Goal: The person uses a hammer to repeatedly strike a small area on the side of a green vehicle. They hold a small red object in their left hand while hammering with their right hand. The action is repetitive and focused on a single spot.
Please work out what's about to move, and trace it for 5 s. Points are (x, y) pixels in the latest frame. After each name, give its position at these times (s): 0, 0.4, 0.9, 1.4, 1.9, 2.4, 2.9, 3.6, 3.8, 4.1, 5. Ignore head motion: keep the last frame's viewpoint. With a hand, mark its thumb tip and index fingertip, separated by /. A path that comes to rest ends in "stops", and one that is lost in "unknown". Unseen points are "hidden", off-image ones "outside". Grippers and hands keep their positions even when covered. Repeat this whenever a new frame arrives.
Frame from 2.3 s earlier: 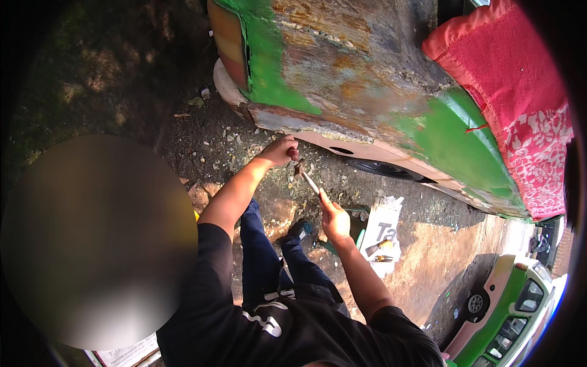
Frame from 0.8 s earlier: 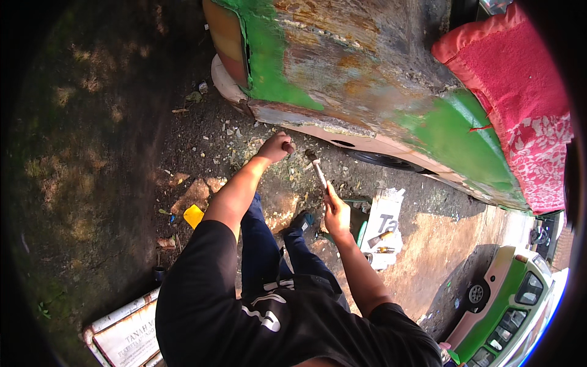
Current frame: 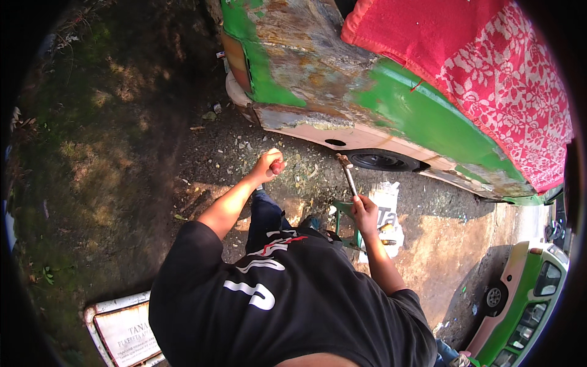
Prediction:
hammer with metal handle: (350, 180) (361, 187) (363, 182) (327, 178) (297, 170) (285, 170) (285, 167) (293, 178) (303, 181) (316, 182) (342, 172)
red-handled screwdriver: (276, 165) (279, 169) (282, 164) (272, 154) (266, 151) (269, 150) (269, 148) (269, 151) (264, 155) (262, 154) (303, 147)
left hand: (286, 165)/(278, 164) (290, 168)/(283, 167) (288, 163)/(282, 161) (275, 155)/(275, 150) (272, 155)/(267, 148) (275, 154)/(269, 148) (275, 152)/(270, 146) (272, 155)/(270, 148) (265, 160)/(263, 152) (267, 155)/(264, 150) (309, 145)/(305, 145)
right hand: (354, 198)/(352, 201) (362, 206)/(363, 205) (362, 200)/(361, 200) (325, 195)/(327, 196) (298, 188)/(302, 186) (288, 187)/(292, 185) (288, 184)/(290, 181) (295, 194)/(299, 192) (303, 198)/(308, 196) (314, 200)/(318, 199) (343, 192)/(345, 191)

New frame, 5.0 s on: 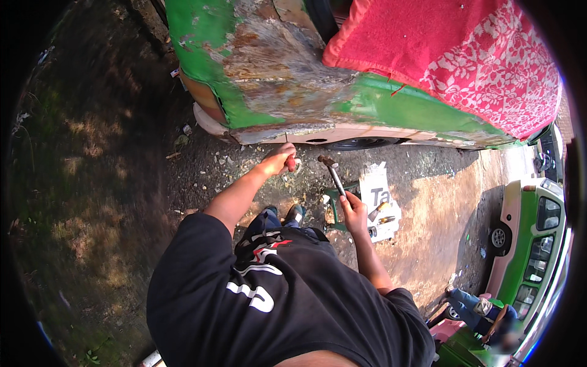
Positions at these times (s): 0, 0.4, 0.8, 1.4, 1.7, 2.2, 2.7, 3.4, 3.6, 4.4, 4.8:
hammer with metal handle: (336, 178) (341, 172) (352, 173) (345, 183) (340, 185) (347, 183) (360, 180) (350, 177) (348, 177) (326, 184) (313, 172)
red-handled screwdriver: (290, 160) (300, 160) (307, 164) (311, 161) (312, 160) (306, 155) (309, 157) (293, 160) (293, 159) (295, 155) (300, 149)
left hand: (296, 156)/(292, 157) (300, 163)/(302, 159) (306, 164)/(307, 162) (306, 162)/(308, 160) (307, 162)/(308, 160) (304, 157)/(306, 154) (312, 160)/(313, 153) (295, 164)/(299, 154) (294, 163)/(300, 152) (297, 156)/(302, 149) (304, 154)/(304, 147)
right hand: (341, 197)/(342, 195) (348, 189)/(347, 189) (355, 190)/(352, 187) (346, 201)/(341, 201) (341, 202)/(337, 196) (343, 201)/(339, 194) (356, 197)/(352, 190) (350, 195)/(345, 189) (348, 196)/(344, 189) (332, 203)/(334, 189) (326, 191)/(327, 177)

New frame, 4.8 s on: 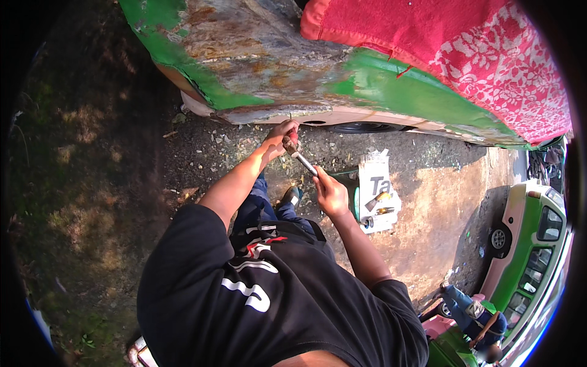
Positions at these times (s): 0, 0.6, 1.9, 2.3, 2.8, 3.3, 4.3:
hammer with metal handle: (303, 161) (302, 151) (311, 177) (312, 166) (338, 165) (355, 169) (346, 168)
red-handled screwdriver: (293, 133) (291, 123) (294, 143) (295, 142) (304, 140) (321, 144) (308, 135)
left hand: (296, 139)/(297, 131) (291, 125)/(292, 125) (298, 137)/(299, 138) (298, 140)/(300, 137) (302, 142)/(305, 137) (316, 141)/(321, 139) (307, 137)/(314, 132)
right hand: (316, 181)/(317, 166) (316, 174)/(318, 160) (322, 192)/(322, 178) (325, 187)/(326, 176) (340, 184)/(343, 175) (353, 188)/(355, 181) (348, 188)/(349, 181)

